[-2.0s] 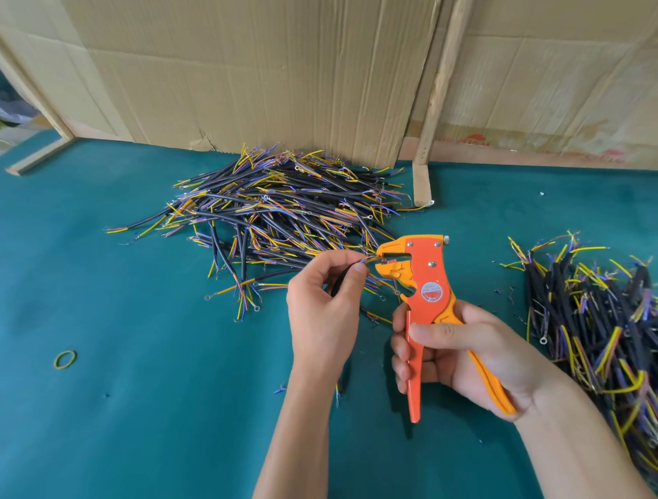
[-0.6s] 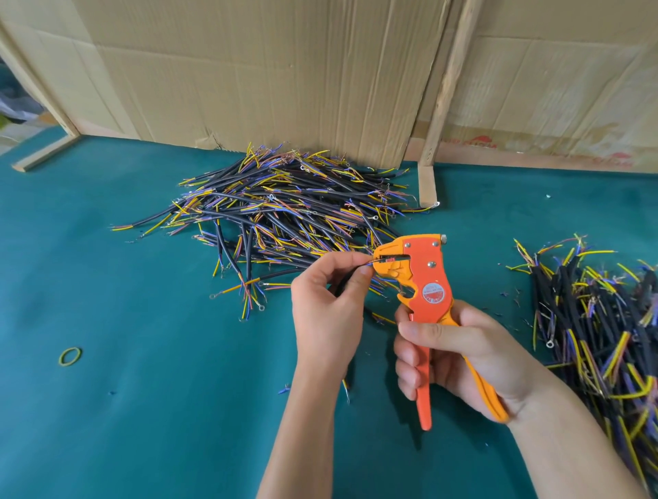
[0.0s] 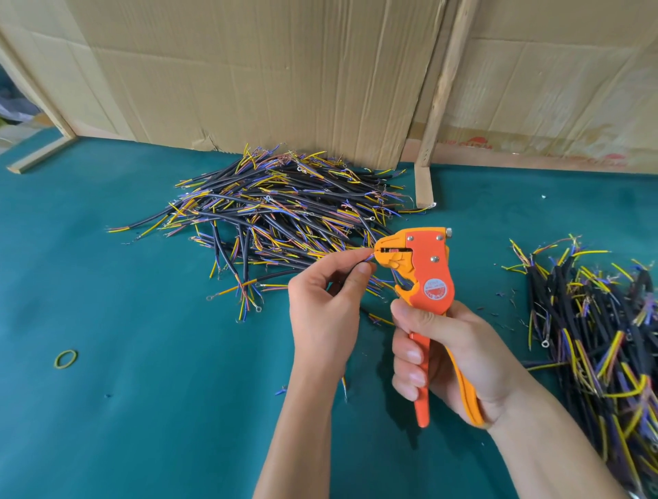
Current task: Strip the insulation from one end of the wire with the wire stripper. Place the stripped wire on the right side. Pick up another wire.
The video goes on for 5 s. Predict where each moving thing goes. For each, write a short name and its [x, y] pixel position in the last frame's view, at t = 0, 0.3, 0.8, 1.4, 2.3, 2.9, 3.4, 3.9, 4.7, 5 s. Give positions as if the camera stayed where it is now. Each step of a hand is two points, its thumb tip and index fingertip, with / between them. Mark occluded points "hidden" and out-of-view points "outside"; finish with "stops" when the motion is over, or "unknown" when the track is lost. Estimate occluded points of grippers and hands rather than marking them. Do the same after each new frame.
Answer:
orange wire stripper: [435, 294] [447, 288] [464, 279] [468, 281] [497, 269] [524, 267] [505, 273] [504, 274] [501, 273] [494, 272]
black cable with colored leads: [337, 282] [337, 289] [354, 293] hidden hidden hidden hidden hidden hidden hidden
black cable with colored leads: hidden hidden hidden hidden [341, 285] [362, 275] [367, 262] [365, 262] [368, 277] [371, 282]
left hand: [364, 267]/[374, 254] [365, 270]/[373, 258] [376, 269]/[381, 262] [405, 248]/[411, 252] [311, 261]/[302, 259] [324, 271]/[320, 266] [318, 252]/[318, 254] [317, 253]/[323, 249] [319, 250]/[320, 253] [327, 252]/[324, 257]
right hand: [384, 307]/[414, 334] [403, 318]/[411, 327] [431, 305]/[409, 288] [439, 297]/[417, 285] [474, 282]/[431, 269] [496, 276]/[456, 259] [472, 289]/[444, 274] [472, 286]/[440, 270] [469, 286]/[438, 269] [463, 290]/[433, 270]

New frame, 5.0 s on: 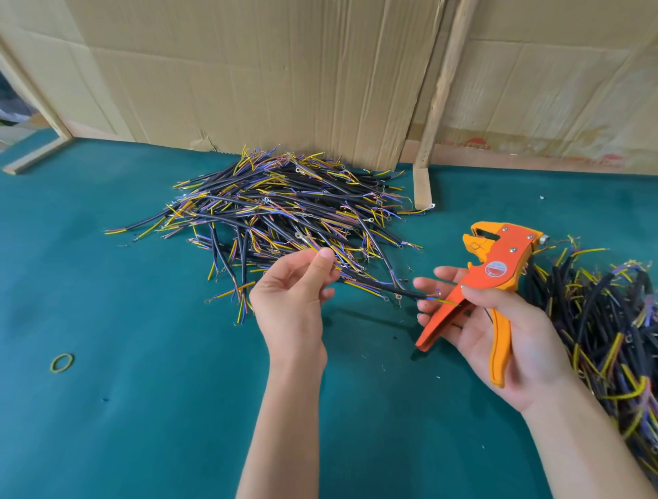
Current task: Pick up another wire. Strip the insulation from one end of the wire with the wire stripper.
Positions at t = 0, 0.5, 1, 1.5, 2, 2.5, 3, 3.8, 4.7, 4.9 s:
orange wire stripper: [495, 274] [500, 275] [501, 274] [515, 272] [529, 266] [519, 269] [511, 268] [426, 301] [440, 298] [439, 295]
black cable with colored leads: [370, 284] [364, 289] [399, 286] [387, 284] [375, 298] [373, 301] [362, 297] [332, 294] [337, 293] [337, 293]
left hand: [326, 253]/[324, 258] [325, 262]/[293, 254] [393, 286]/[392, 241] [415, 288]/[419, 270] [424, 289]/[428, 271] [412, 280]/[413, 262] [397, 273]/[407, 268] [361, 263]/[363, 262] [372, 268]/[375, 264] [372, 267]/[375, 261]
right hand: [463, 292]/[433, 271] [467, 291]/[438, 271] [467, 290]/[440, 270] [487, 285]/[455, 264] [497, 281]/[466, 258] [475, 287]/[458, 266] [476, 288]/[442, 266] [395, 323]/[371, 308] [399, 315]/[386, 315] [394, 313]/[384, 311]

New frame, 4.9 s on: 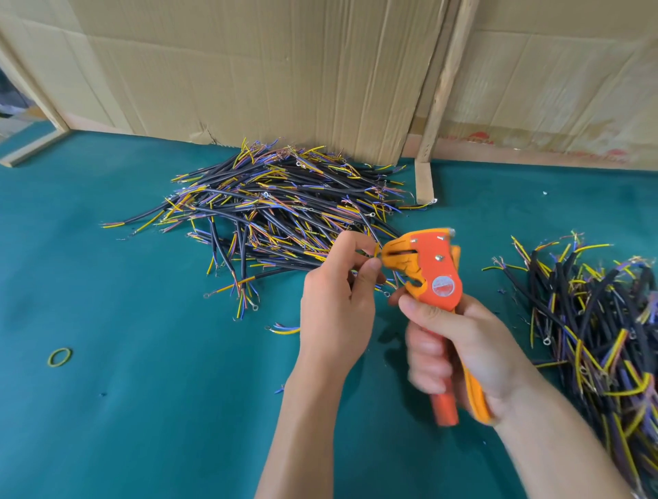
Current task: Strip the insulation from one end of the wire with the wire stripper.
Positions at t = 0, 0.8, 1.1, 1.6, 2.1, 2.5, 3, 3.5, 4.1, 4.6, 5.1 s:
orange wire stripper: [443, 291] [429, 297] [428, 298] [429, 300] [438, 297] [441, 306] [448, 308] [447, 311] [448, 308] [449, 306] [465, 286]
left hand: [374, 263]/[378, 257] [357, 258]/[366, 262] [356, 263]/[367, 263] [375, 274]/[373, 275] [366, 250]/[360, 264] [371, 262]/[366, 269] [373, 269]/[374, 274] [372, 269]/[373, 274] [375, 268]/[375, 271] [372, 269]/[373, 272] [357, 261]/[366, 256]
right hand: [397, 308]/[386, 307] [402, 328]/[387, 315] [402, 327]/[386, 314] [403, 329]/[389, 317] [414, 328]/[396, 315] [420, 341]/[398, 329] [424, 349]/[409, 334] [424, 341]/[406, 368] [425, 334]/[415, 354] [414, 324]/[418, 343] [437, 308]/[413, 299]

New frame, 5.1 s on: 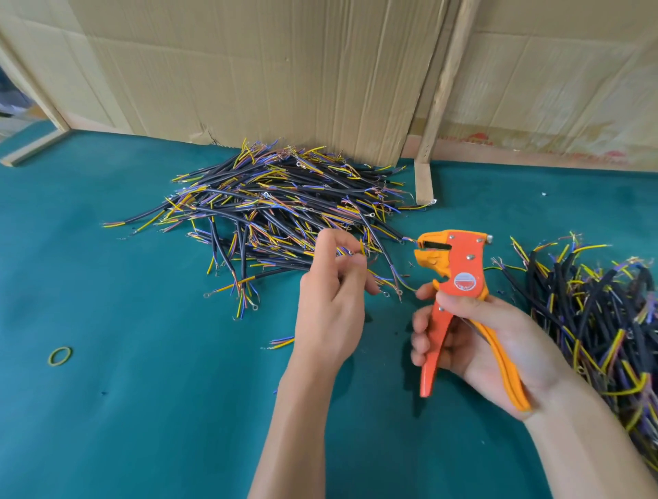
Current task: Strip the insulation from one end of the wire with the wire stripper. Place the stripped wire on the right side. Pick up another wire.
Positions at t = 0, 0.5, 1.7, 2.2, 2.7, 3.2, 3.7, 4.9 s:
orange wire stripper: [464, 286] [458, 287] [487, 279] [551, 276] [486, 275] [516, 265] stops
black cable with colored leads: [331, 292] [349, 300] [597, 298] stops
black cable with colored leads: hidden hidden hidden [310, 222] [370, 266] [387, 290] [383, 286] [386, 281]
left hand: [356, 261]/[366, 256] [383, 278]/[390, 285] [422, 216]/[424, 210] [302, 226]/[314, 214] [379, 269]/[376, 252] [398, 293]/[423, 273] [414, 270]/[417, 277] [420, 272]/[419, 279]
right hand: [436, 308]/[412, 298] [431, 305]/[407, 291] [463, 293]/[435, 285] [512, 276]/[504, 269] [460, 292]/[430, 276] [496, 274]/[461, 254] [495, 270]/[462, 252] [500, 265]/[466, 248]

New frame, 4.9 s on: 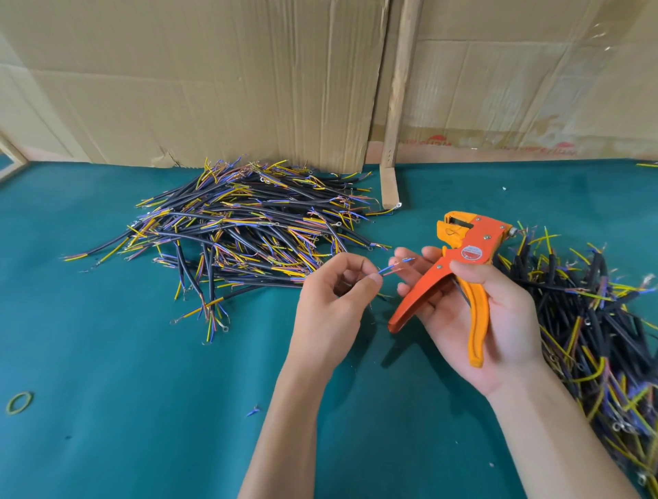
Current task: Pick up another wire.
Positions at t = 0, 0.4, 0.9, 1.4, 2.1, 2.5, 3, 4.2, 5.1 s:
orange wire stripper: [469, 258] [451, 261] [457, 262] [408, 294] [423, 282] [405, 297] [416, 287] [460, 266] [455, 270]
black cable with colored leads: [347, 290] [342, 290] [325, 281] [310, 280] [306, 277] [308, 283] [308, 281] [346, 277] [347, 281]
left hand: [380, 278]/[380, 285] [363, 272]/[366, 278] [346, 260]/[356, 260] [327, 264]/[340, 259] [319, 258]/[331, 246] [286, 263]/[267, 259] [273, 257]/[242, 262] [367, 293]/[368, 262] [358, 271]/[363, 258]
right hand: [451, 265]/[422, 250] [433, 273]/[404, 255] [430, 284]/[405, 260] [380, 319]/[357, 307] [391, 306]/[370, 289] [384, 332]/[359, 317] [393, 313]/[367, 300] [438, 275]/[407, 258] [435, 278]/[406, 262]

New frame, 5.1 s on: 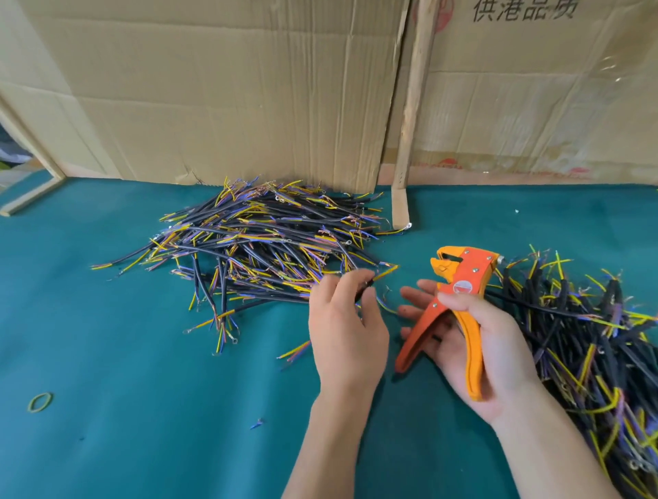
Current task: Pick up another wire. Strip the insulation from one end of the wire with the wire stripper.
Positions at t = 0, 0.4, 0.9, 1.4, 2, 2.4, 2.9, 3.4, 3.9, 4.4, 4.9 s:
orange wire stripper: [462, 291] [459, 287] [459, 290] [461, 288] [462, 287] [466, 287] [414, 307] [418, 306] [424, 303] [439, 293] [454, 284]
black cable with colored leads: [355, 298] [363, 307] [361, 302] [363, 305] [361, 304] [358, 303] [321, 292] [331, 295] [332, 295] [332, 296] [343, 302]
left hand: [365, 288]/[371, 276] [381, 296]/[398, 272] [387, 284]/[404, 270] [389, 289]/[392, 287] [390, 296]/[393, 292] [391, 293]/[390, 288] [352, 270]/[347, 270] [363, 278]/[362, 275] [363, 276]/[363, 274] [358, 276]/[360, 264] [374, 281]/[376, 269]
right hand: [441, 299]/[414, 281] [437, 300]/[413, 279] [437, 299]/[413, 279] [438, 300]/[414, 276] [439, 297]/[416, 276] [444, 292]/[421, 276] [393, 318]/[369, 299] [385, 339]/[372, 322] [383, 327]/[377, 321] [401, 312]/[388, 301] [424, 298]/[407, 279]

